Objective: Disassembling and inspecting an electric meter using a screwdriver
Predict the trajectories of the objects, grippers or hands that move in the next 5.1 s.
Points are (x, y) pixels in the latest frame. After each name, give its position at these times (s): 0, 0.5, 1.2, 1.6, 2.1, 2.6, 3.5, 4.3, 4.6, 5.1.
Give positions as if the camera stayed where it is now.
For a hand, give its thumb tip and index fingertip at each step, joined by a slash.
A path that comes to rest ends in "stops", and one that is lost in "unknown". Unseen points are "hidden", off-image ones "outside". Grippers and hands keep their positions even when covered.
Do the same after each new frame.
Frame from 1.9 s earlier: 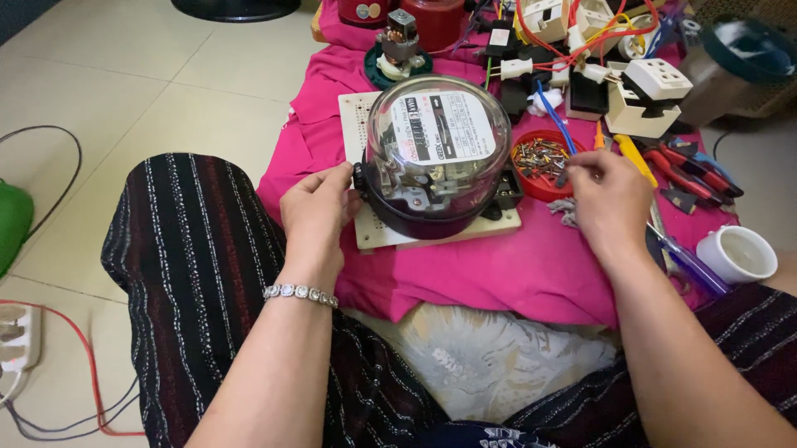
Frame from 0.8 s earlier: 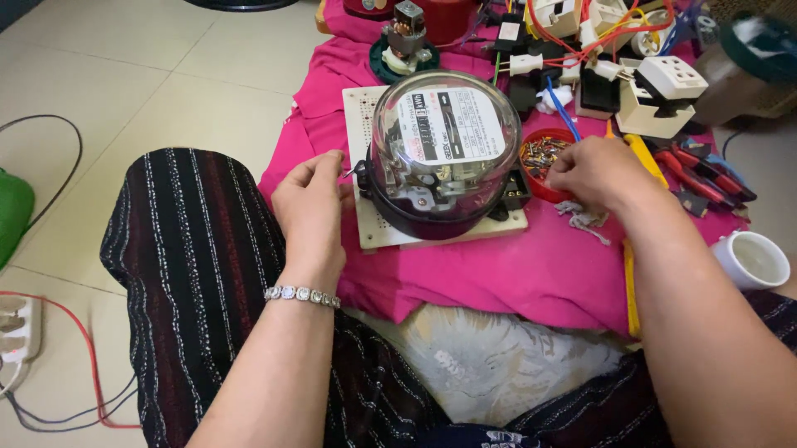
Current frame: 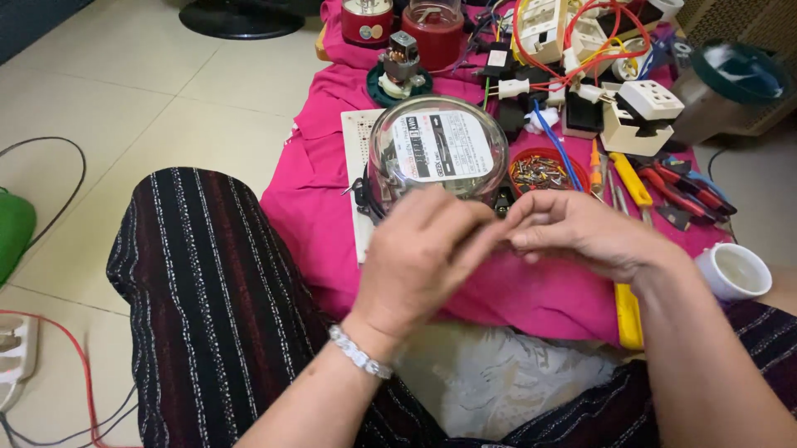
small metal screw: hidden (485, 229) (502, 198) stops
left hand: (496, 221)/(482, 221) (495, 244)/(486, 223) (337, 172)/(331, 153) (357, 170)/(353, 163) (361, 180)/(358, 171) (364, 179)/(366, 168) (361, 174)/(359, 173) (364, 177)/(364, 173) (360, 177)/(364, 174) (367, 179)/(360, 172)
right hand: (522, 242)/(511, 230) (504, 228)/(495, 215) (509, 204)/(509, 202) stops

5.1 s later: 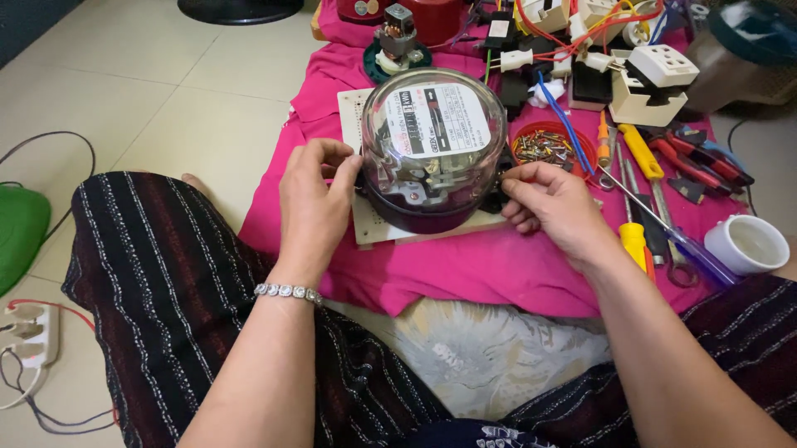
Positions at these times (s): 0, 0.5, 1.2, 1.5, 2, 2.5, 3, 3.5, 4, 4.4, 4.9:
left hand: (357, 160)/(350, 154) (358, 161)/(351, 156) (358, 162)/(349, 149) (358, 162)/(352, 150) (355, 162)/(353, 156) (357, 160)/(349, 149) (356, 164)/(354, 156) (358, 161)/(354, 152) (355, 164)/(353, 157) (354, 163)/(355, 156) (331, 159)/(337, 147)

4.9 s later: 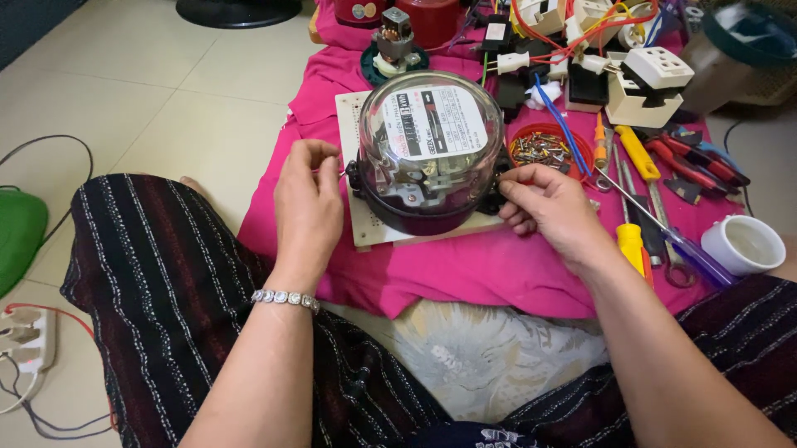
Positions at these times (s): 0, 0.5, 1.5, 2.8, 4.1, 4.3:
left hand: (328, 163)/(334, 151) (350, 165)/(346, 161) (345, 166)/(346, 157) (352, 167)/(348, 153) (348, 167)/(354, 162) (350, 163)/(346, 158)
right hand: (503, 186)/(502, 180) (505, 185)/(505, 178) (500, 152)/(496, 141) (500, 150)/(494, 137) stops

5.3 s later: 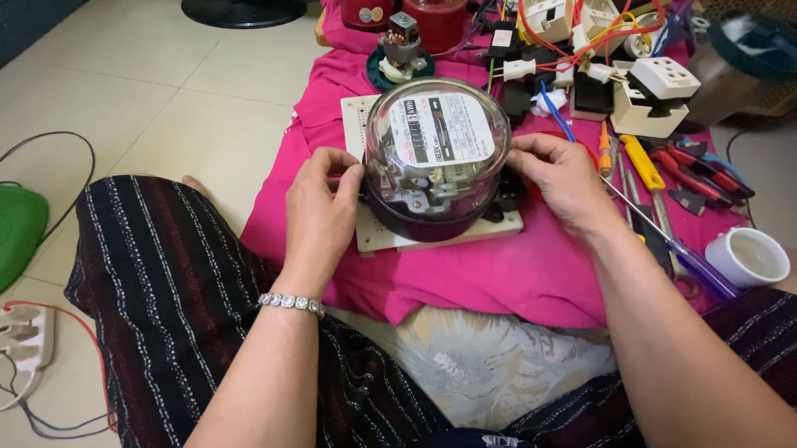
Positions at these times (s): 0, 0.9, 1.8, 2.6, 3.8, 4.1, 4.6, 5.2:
red-handled screwdriver: hidden hidden hidden hidden (450, 83) (450, 83) (453, 84) (385, 6)
left hand: (358, 171)/(356, 165) (354, 171)/(355, 168) (351, 166)/(349, 160) (361, 171)/(355, 166) (345, 132)/(344, 124) (366, 156)/(369, 151) (371, 151)/(370, 148) (337, 87)/(354, 97)
right hand: (505, 158)/(499, 146) (505, 158)/(501, 146) (506, 156)/(501, 145) (504, 157)/(500, 144) (488, 108)/(484, 103) (474, 107)/(471, 105) (468, 111)/(464, 112) (519, 81)/(514, 77)

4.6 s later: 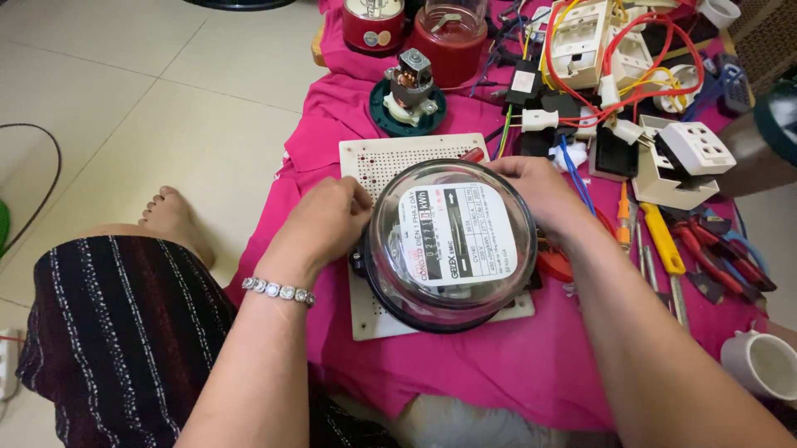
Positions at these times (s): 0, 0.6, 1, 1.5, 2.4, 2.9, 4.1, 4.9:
red-handled screwdriver: (470, 158) (402, 91) (615, 175) (720, 219) (656, 139) (628, 136) (617, 113) (630, 133)
left hand: (372, 220)/(370, 211) (338, 174)/(357, 180) (483, 259)/(487, 248) (502, 296)/(508, 262) (344, 267)/(361, 237) (443, 206)/(450, 165) (620, 165)/(615, 158) (598, 187)/(589, 177)
right hand: (483, 181)/(477, 178) (544, 164)/(537, 155) (656, 210)/(590, 170) (692, 237)/(670, 231) (613, 180)/(602, 174) (579, 183)/(585, 193) (636, 137)/(605, 105) (592, 158)/(609, 132)

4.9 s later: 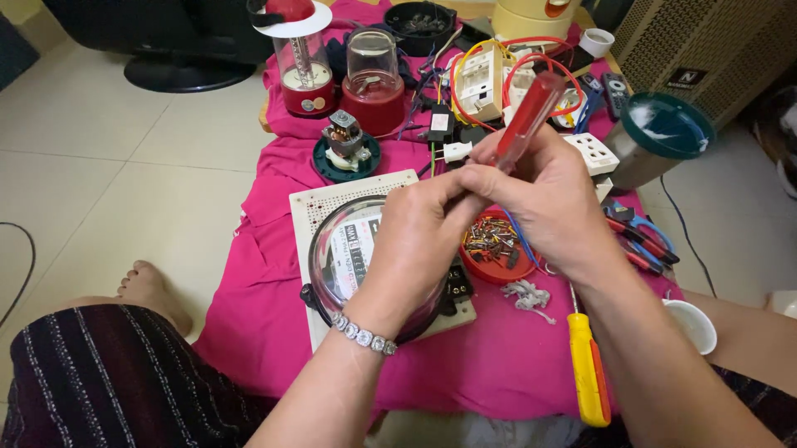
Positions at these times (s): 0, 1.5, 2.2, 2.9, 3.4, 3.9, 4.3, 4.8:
red-handled screwdriver: (504, 154) (486, 152) (359, 159) (267, 182) (267, 184) (251, 189) (262, 192) (250, 192)
left hand: (479, 199)/(475, 193) (476, 201)/(474, 197) (356, 224)/(360, 197) (278, 230)/(279, 208) (281, 230)/(280, 209) (268, 240)/(276, 218) (270, 242)/(282, 221) (262, 244)/(282, 225)
right hand: (472, 178)/(480, 157) (472, 172)/(471, 156) (369, 166)/(352, 138) (262, 188)/(249, 165) (261, 192)/(249, 169) (241, 209)/(211, 169) (244, 215)/(211, 170) (242, 206)/(207, 164)

